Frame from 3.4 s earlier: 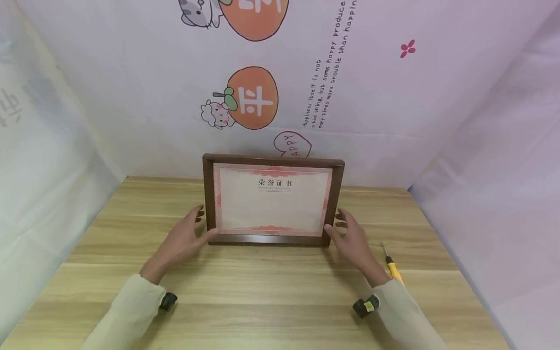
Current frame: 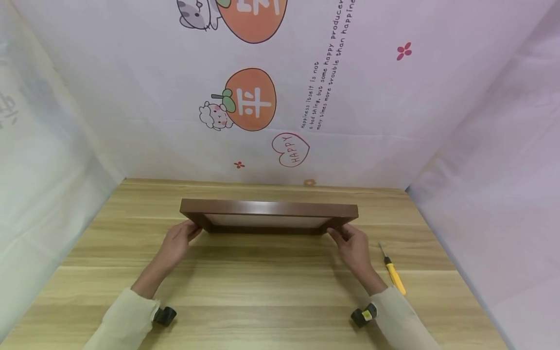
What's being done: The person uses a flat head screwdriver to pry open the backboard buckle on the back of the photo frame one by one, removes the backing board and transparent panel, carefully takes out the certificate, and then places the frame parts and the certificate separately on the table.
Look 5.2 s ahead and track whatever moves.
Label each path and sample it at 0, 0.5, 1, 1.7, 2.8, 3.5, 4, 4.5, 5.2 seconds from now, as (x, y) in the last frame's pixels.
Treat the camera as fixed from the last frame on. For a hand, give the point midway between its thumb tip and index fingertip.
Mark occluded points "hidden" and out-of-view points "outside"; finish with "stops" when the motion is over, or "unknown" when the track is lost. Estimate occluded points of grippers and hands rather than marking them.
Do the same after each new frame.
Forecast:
brown wooden photo frame: (269, 216) (267, 227) (263, 234) (263, 244) (262, 263) stops
left hand: (201, 218) (201, 218) (196, 220) (200, 227) (206, 240) (208, 244) stops
right hand: (334, 228) (336, 231) (340, 228) (335, 234) (330, 251) (329, 252) (330, 252) (329, 252) (361, 248)

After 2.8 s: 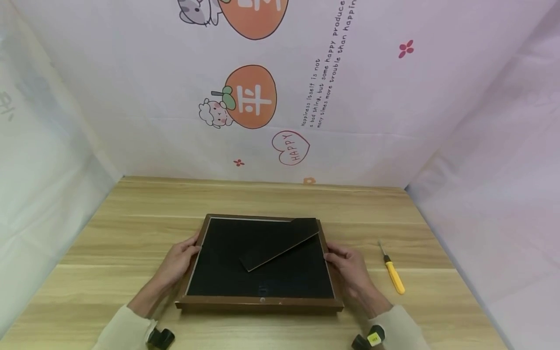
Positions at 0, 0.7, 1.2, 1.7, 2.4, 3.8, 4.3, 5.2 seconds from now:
yellow-handled flat head screwdriver: (392, 269) (392, 269) (392, 269) (392, 269) (392, 269) (379, 257) (342, 241) (273, 241)
right hand: (330, 250) (330, 251) (330, 250) (329, 251) (362, 247) (389, 263) (346, 244) (278, 244)

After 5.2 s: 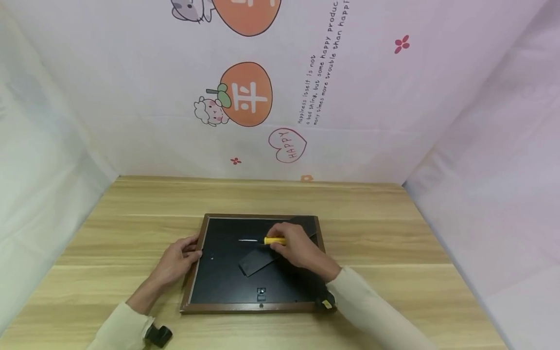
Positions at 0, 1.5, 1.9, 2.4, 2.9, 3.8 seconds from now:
yellow-handled flat head screwdriver: (267, 240) (233, 246) (230, 246) (228, 245) (228, 242) (226, 246)
right hand: (275, 242) (243, 247) (240, 246) (238, 246) (240, 240) (242, 246)

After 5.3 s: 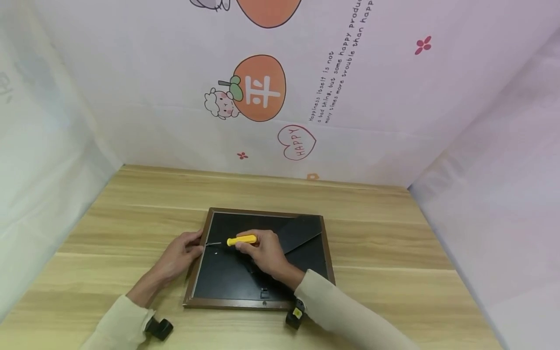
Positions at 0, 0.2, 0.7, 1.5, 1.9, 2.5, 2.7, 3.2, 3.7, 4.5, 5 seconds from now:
yellow-handled flat head screwdriver: (231, 241) (229, 240) (232, 239) (231, 240) (231, 240) (221, 233) (216, 230) (206, 227) (229, 234) (206, 227) (213, 225)
right hand: (241, 241) (240, 239) (241, 237) (240, 238) (241, 239) (224, 231) (216, 228) (206, 231) (234, 232) (206, 232) (212, 226)

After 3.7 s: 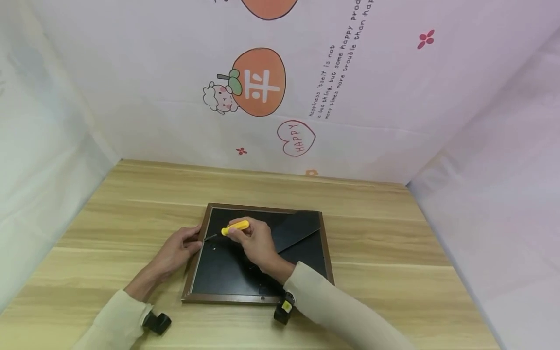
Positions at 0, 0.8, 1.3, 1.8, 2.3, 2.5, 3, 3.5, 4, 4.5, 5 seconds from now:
yellow-handled flat head screwdriver: (227, 230) (205, 223) (212, 222) (223, 229) (246, 231) (252, 235) (258, 247) (262, 250) (265, 251) (266, 250) (269, 248)
left hand: (208, 234) (209, 235) (208, 233) (207, 232) (207, 233) (207, 233) (214, 215) (253, 201) (262, 209) (273, 210) (270, 211)
right hand: (233, 228) (205, 228) (211, 222) (229, 225) (254, 230) (263, 236) (272, 250) (276, 251) (279, 253) (281, 252) (284, 251)

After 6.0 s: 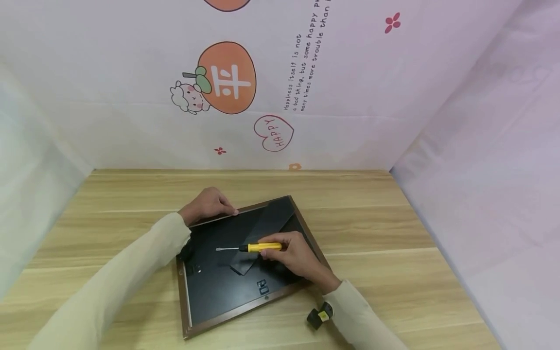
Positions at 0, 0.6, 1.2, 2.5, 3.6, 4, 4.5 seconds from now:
yellow-handled flat head screwdriver: (250, 248) (250, 246) (254, 242) (255, 237) (261, 236) stops
left hand: (240, 214) (233, 221) (228, 228) (224, 234) (224, 218) (243, 191) (248, 191)
right hand: (265, 249) (266, 248) (268, 244) (269, 239) (276, 239) stops

